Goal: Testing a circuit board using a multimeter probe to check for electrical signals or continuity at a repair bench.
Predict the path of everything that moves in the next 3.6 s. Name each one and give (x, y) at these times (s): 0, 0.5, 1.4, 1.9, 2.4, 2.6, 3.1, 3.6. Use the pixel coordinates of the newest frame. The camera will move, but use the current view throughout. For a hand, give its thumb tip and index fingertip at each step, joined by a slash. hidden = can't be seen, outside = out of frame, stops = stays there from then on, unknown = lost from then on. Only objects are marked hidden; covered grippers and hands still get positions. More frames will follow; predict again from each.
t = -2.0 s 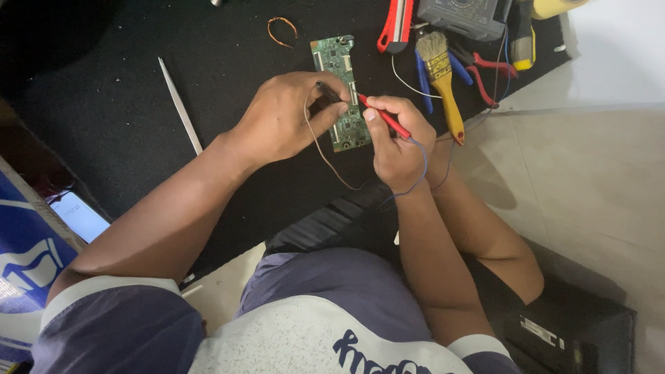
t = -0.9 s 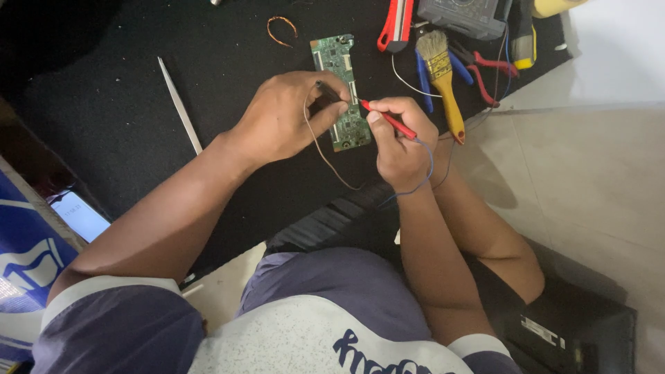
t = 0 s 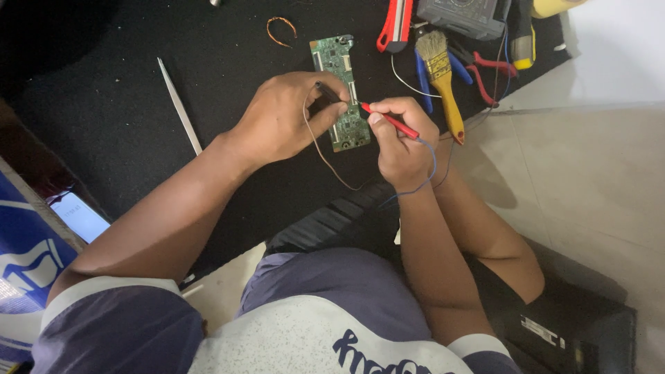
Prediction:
red multimeter probe: (392, 121) (395, 122) (392, 122) (393, 122) (392, 122) (392, 121) (405, 90) (397, 101)
right hand: (378, 114)/(372, 110) (382, 115)/(374, 112) (380, 116)/(373, 113) (380, 115)/(373, 113) (380, 116)/(373, 113) (380, 114)/(374, 109) (393, 86)/(385, 84) (384, 97)/(376, 91)

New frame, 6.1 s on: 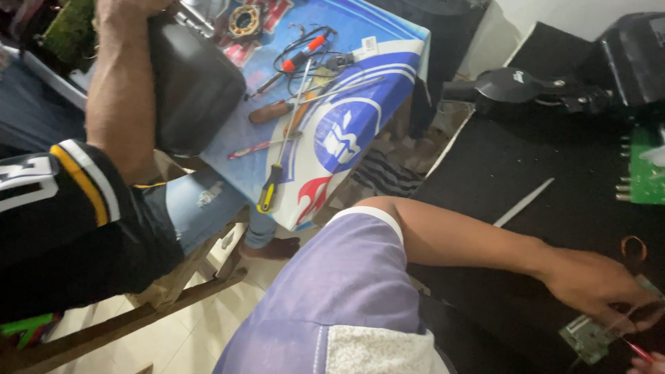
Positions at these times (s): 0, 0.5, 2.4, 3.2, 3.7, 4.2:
red multimeter probe: (643, 354) (444, 166) hidden hidden (399, 171) (411, 170)
black multimeter probe: hidden (381, 164) hidden (363, 164) stops
left hand: (629, 333)/(636, 329) (400, 177)/(396, 168) unknown
right hand: (649, 345)/(642, 342) (427, 166)/(424, 162) unknown

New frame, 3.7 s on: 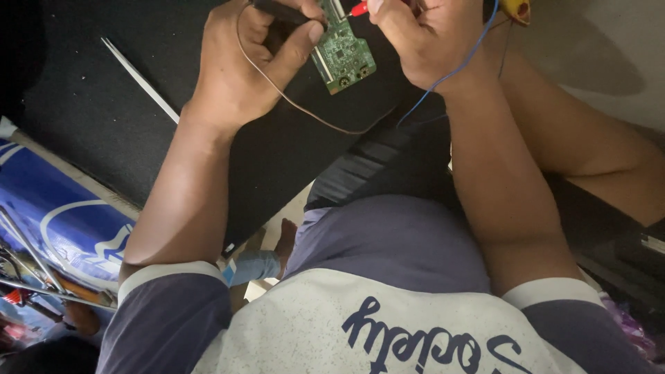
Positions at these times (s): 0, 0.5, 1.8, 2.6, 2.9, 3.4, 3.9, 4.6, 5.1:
red multimeter probe: (364, 7) outside outside stops
black multimeter probe: (281, 11) (280, 11) (281, 10) (286, 14) (286, 13) (286, 14) (286, 14) outside outside
left hand: (318, 24)/(313, 21) (317, 22)/(314, 18) (320, 25)/(315, 25) (321, 29)/(317, 31) (322, 29)/(316, 29) (323, 29)/(318, 24) (323, 32)/(318, 27) outside outside
right hand: (380, 2)/(407, 29) outside/(376, 13) outside/(368, 7) outside/(367, 5) outside/(367, 5) outside/(366, 5) outside/(367, 5) outside/(366, 1) outside

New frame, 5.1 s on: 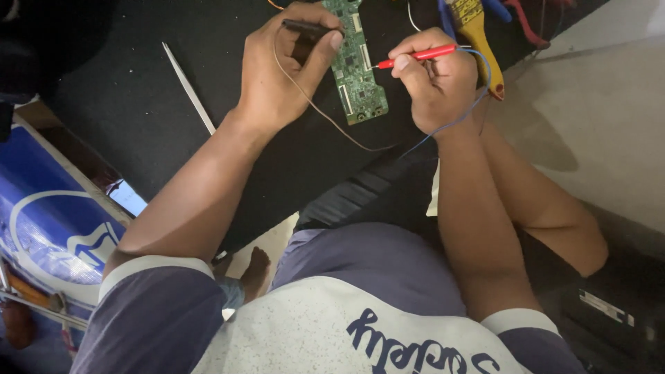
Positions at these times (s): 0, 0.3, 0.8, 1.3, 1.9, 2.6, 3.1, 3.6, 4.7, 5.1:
black multimeter probe: (309, 28) (322, 42) (283, 13) (288, 13) (296, 13) (315, 37) (315, 38) (317, 39) stops
left hand: (337, 38)/(335, 29) (349, 52)/(347, 46) (314, 17)/(316, 9) (317, 20)/(314, 6) (319, 20)/(320, 9) (339, 42)/(339, 30) (337, 44)/(338, 33) (337, 46)/(340, 35) stops
right hand: (400, 55)/(392, 56) (401, 53)/(393, 53) (402, 57)/(394, 55) (402, 56)/(397, 52) (402, 57)/(397, 51) (404, 53)/(402, 45) (400, 51)/(398, 44) (403, 55)/(400, 52) (398, 60)/(392, 62) (399, 61)/(397, 59)

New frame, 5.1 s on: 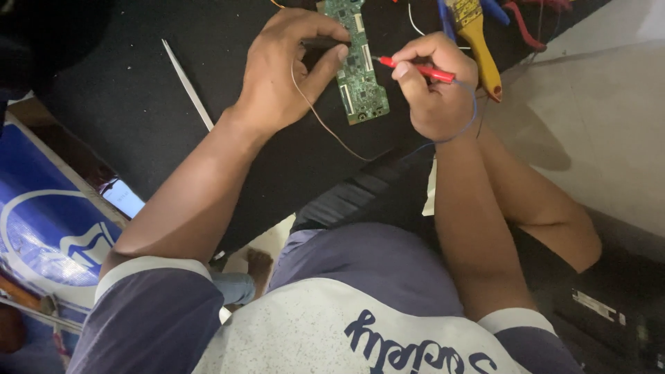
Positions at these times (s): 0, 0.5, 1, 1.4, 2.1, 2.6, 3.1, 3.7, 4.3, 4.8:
black multimeter probe: (322, 43) (322, 43) (323, 44) (322, 43) (322, 43) (323, 43) (332, 63) stops
left hand: (343, 48)/(344, 39) (343, 50)/(344, 40) (343, 51)/(345, 40) (343, 50)/(344, 40) (343, 50)/(344, 39) (345, 49)/(345, 39) (350, 73)/(353, 66) stops

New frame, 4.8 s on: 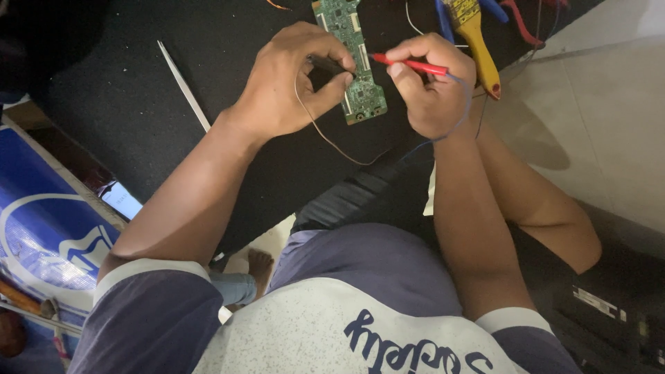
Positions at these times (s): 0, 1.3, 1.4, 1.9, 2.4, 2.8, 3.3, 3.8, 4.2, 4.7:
red multimeter probe: (412, 64) (415, 67) (411, 64) (411, 63) (413, 64) (416, 70) (421, 74) (413, 79) stops
right hand: (397, 62)/(390, 58) (398, 65)/(392, 62) (398, 62)/(392, 58) (397, 62)/(391, 59) (400, 64)/(393, 61) (400, 71)/(392, 65) (406, 74)/(399, 71) (398, 80)/(391, 78) stops

